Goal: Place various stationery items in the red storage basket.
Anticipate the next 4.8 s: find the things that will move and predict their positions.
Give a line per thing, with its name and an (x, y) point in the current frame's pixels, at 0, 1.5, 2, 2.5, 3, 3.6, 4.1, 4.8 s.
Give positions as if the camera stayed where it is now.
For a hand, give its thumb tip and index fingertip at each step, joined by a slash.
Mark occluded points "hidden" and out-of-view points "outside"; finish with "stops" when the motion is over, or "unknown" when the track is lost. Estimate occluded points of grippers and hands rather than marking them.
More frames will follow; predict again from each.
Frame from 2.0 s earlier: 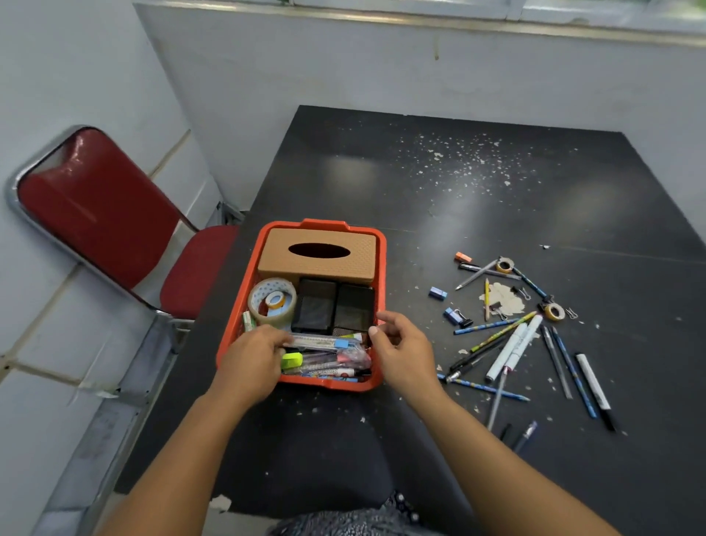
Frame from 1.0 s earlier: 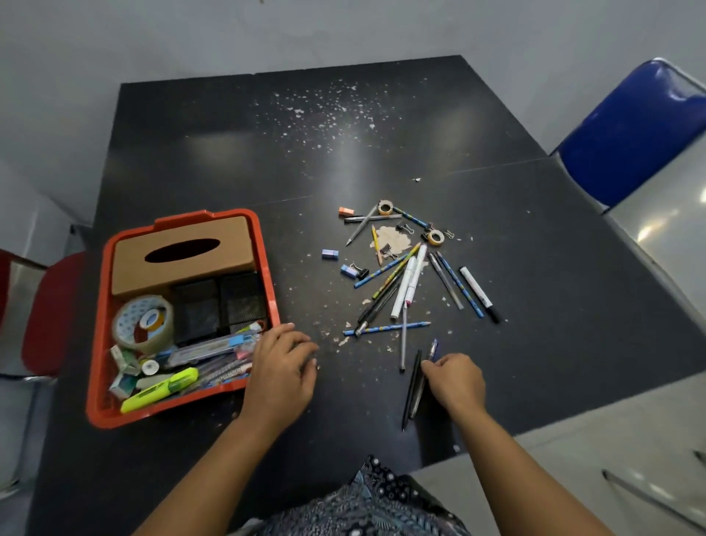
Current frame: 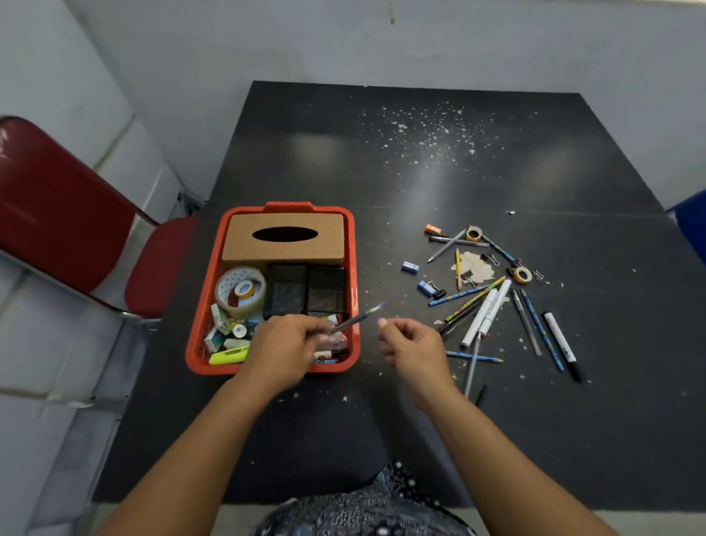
black pen: (480, 398) hidden (493, 406) (370, 327) (264, 361) (279, 358) hidden hidden
left hand: (327, 333)/(334, 325) (377, 360)/(380, 338) (371, 366)/(377, 349) (281, 344)/(284, 328) (239, 355)/(241, 344) (245, 353)/(251, 337) (340, 328)/(339, 310) (358, 324)/(353, 314)
right hand: (380, 323)/(377, 333) (463, 385)/(466, 396) (478, 418)/(487, 440) (379, 341)/(380, 335) (302, 346)/(290, 343) (307, 342)/(303, 335) (396, 314)/(397, 312) (427, 281)/(429, 282)

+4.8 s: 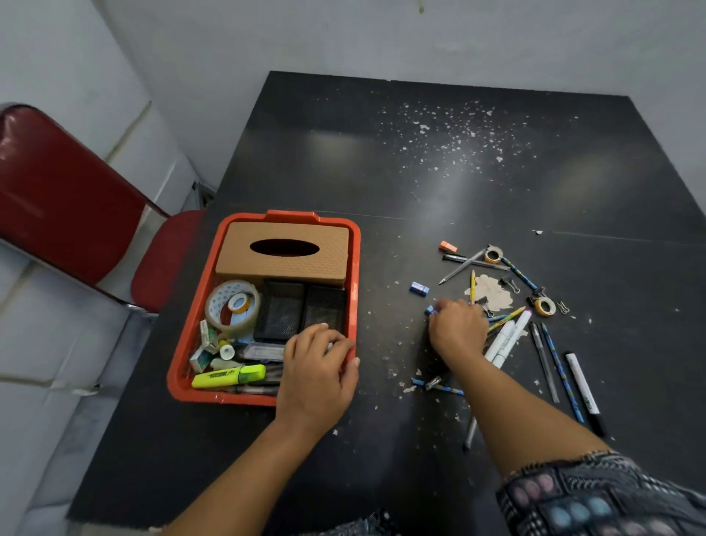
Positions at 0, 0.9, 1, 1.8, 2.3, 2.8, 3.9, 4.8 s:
blue and white eraser: (431, 312) (249, 327) (242, 317) (266, 303) (243, 317) stops
blue and white eraser: (419, 288) (419, 288) (419, 288) (419, 288) (419, 288) (422, 287) (268, 312) (258, 304)
left hand: (354, 360)/(350, 345) (200, 367)/(204, 353) (200, 363)/(202, 347) (205, 358)/(210, 344) (289, 342)/(290, 318) (336, 336)/(327, 309) (251, 320)/(257, 309) (262, 305)/(266, 295)
right hand: (437, 309)/(440, 308) (250, 332)/(246, 320) (242, 324)/(240, 313) (257, 302)/(255, 293) (347, 287)/(348, 283) (425, 286)/(430, 278) (306, 329)/(315, 312) (319, 337)/(329, 318)

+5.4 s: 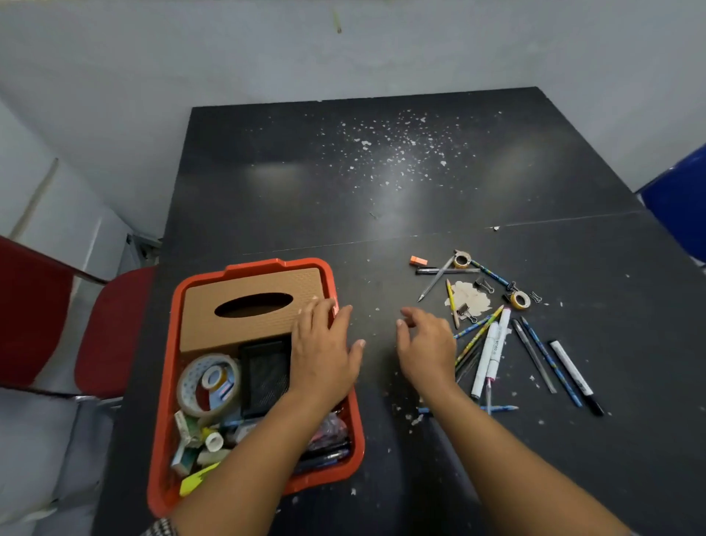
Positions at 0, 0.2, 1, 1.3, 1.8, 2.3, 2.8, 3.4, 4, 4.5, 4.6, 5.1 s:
red storage basket: (255, 376) (255, 376) (255, 376) (255, 376) (255, 376) (255, 376) (255, 376) (255, 376) (250, 383) (261, 379) (279, 377) (339, 369)
orange eraser: (418, 261) (418, 261) (411, 255) (387, 279) (327, 350) (258, 389) (232, 380) (270, 377) (308, 374) stops
left hand: (360, 341)/(345, 308) (360, 340)/(344, 308) (359, 338)/(344, 311) (361, 335)/(343, 309) (317, 373)/(320, 357) (251, 407)/(250, 410) (221, 388)/(222, 389) (284, 398)/(276, 373) (364, 399)/(350, 380) (366, 403)/(354, 377) (384, 401)/(371, 377) (447, 390)/(426, 363)
right hand: (402, 321)/(403, 312) (418, 286)/(419, 280) (414, 252)/(417, 256) (389, 276)/(388, 271) (326, 349)/(321, 348) (309, 397)/(307, 383) (314, 429)/(315, 404) (349, 436)/(350, 411) (498, 417)/(493, 405) (519, 386)/(513, 377) (519, 386)/(513, 376) (527, 389)/(520, 378)

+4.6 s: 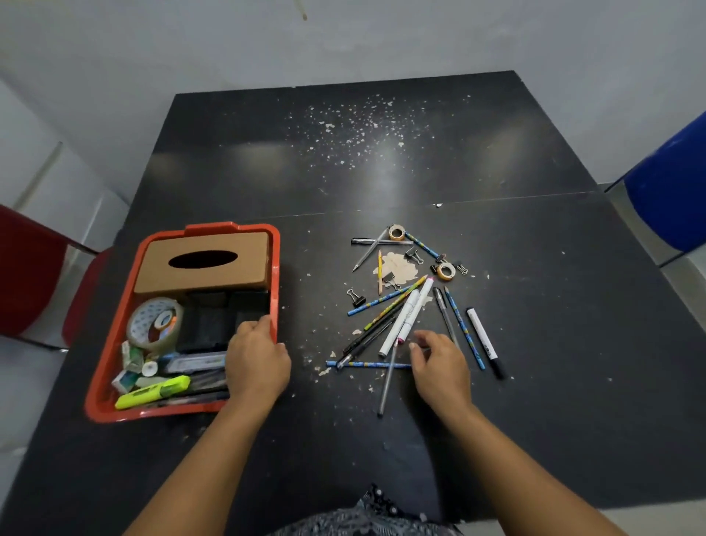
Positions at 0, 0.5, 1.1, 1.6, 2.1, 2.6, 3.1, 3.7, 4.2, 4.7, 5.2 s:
red storage basket: (190, 318) (243, 315) stops
white marker with black cap: (485, 343) (485, 343) (485, 340) (484, 329) (299, 324) (201, 387) (208, 394) stops
left hand: (277, 343)/(271, 323) (335, 338)/(322, 314) (339, 342)/(329, 316) (328, 353)/(327, 334) (192, 377)/(199, 361) (145, 395)/(142, 374) (154, 378)/(149, 366) (156, 379)/(149, 367) (310, 342)/(306, 317) (338, 343)/(333, 318) (341, 338)/(336, 317)
right hand: (414, 342)/(414, 334) (421, 346)/(421, 337) (493, 342)/(492, 340) (490, 339)/(486, 340) (301, 335)/(300, 332) (201, 384)/(199, 373) (229, 361)/(228, 350) (318, 340)/(321, 328) (395, 307)/(395, 307) (443, 267)/(453, 266) (431, 260)/(447, 259)

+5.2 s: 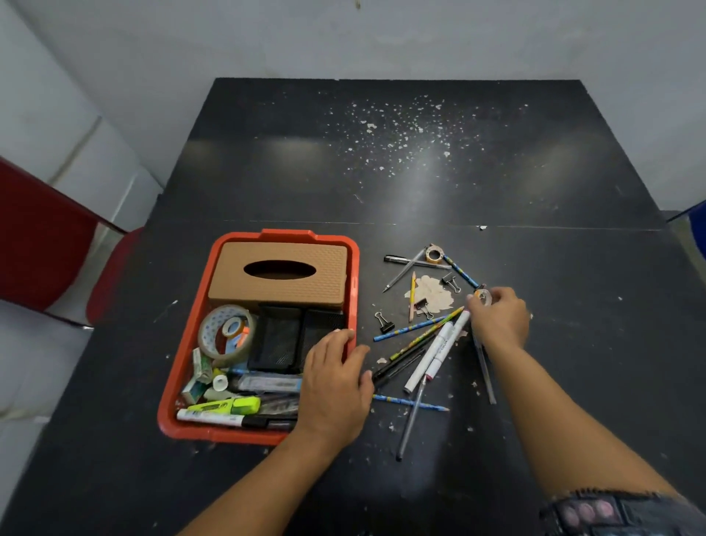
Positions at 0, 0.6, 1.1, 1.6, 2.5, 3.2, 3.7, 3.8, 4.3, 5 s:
small yellowish tape roll: (482, 297) (321, 365) (216, 343) (224, 337) stops
small tan tape roll: (434, 254) (434, 254) (434, 254) (434, 254) (434, 254) (430, 249) (432, 250) (429, 257) (366, 338) (245, 349)
left hand: (367, 374)/(363, 349) (323, 373)/(325, 348) (221, 345)/(216, 335) (221, 338)/(225, 339) (370, 330)/(360, 298) (367, 330)/(361, 301) (369, 330)/(362, 301) (370, 331)/(362, 301) (360, 365)/(354, 325) (249, 360)/(235, 341)
right hand: (471, 294)/(489, 294) (318, 362)/(310, 372) (305, 375)/(331, 335) (308, 380)/(326, 344) (435, 296)/(439, 288) (427, 245)/(435, 244) (427, 246)/(431, 245) (421, 254)/(425, 249) (371, 334)/(365, 332) (313, 379)/(329, 345)

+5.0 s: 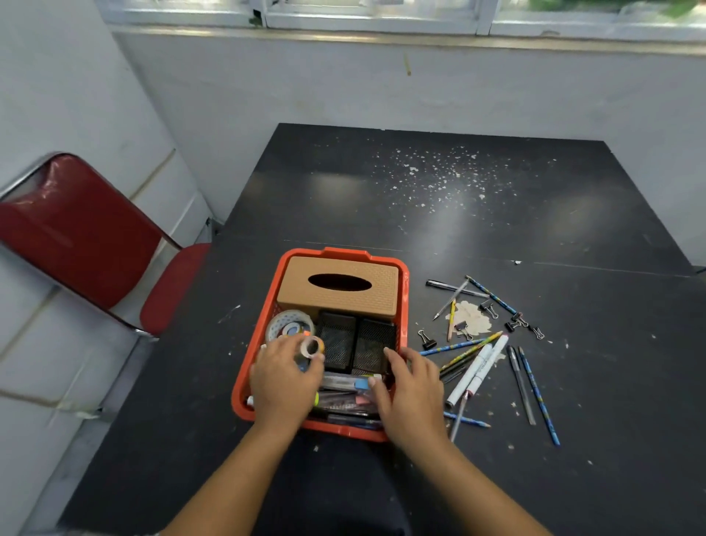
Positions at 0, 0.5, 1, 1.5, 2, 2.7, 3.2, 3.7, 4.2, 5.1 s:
small tan tape roll: (311, 347) (292, 330) stops
small black binder clip: (537, 333) (537, 333) (537, 333) (537, 333) (535, 329) (451, 346) (346, 342) (296, 331) hidden hidden
left hand: (318, 355)/(306, 337) (295, 335)/(283, 324) (388, 356)/(383, 333) (424, 386)/(415, 347) (421, 380)/(416, 355) (438, 365)/(427, 345) (343, 347)/(344, 341) (291, 332)/(290, 326) (344, 341)/(335, 328) (373, 363)/(366, 349)
right hand: (373, 377)/(386, 349) (375, 385)/(384, 362) (443, 366)/(444, 360) (543, 339)/(539, 338) (534, 326)/(536, 325) (450, 347)/(453, 341) (384, 355)/(387, 344) (387, 370)/(391, 354) (419, 352)/(420, 344) (432, 331)/(433, 331)

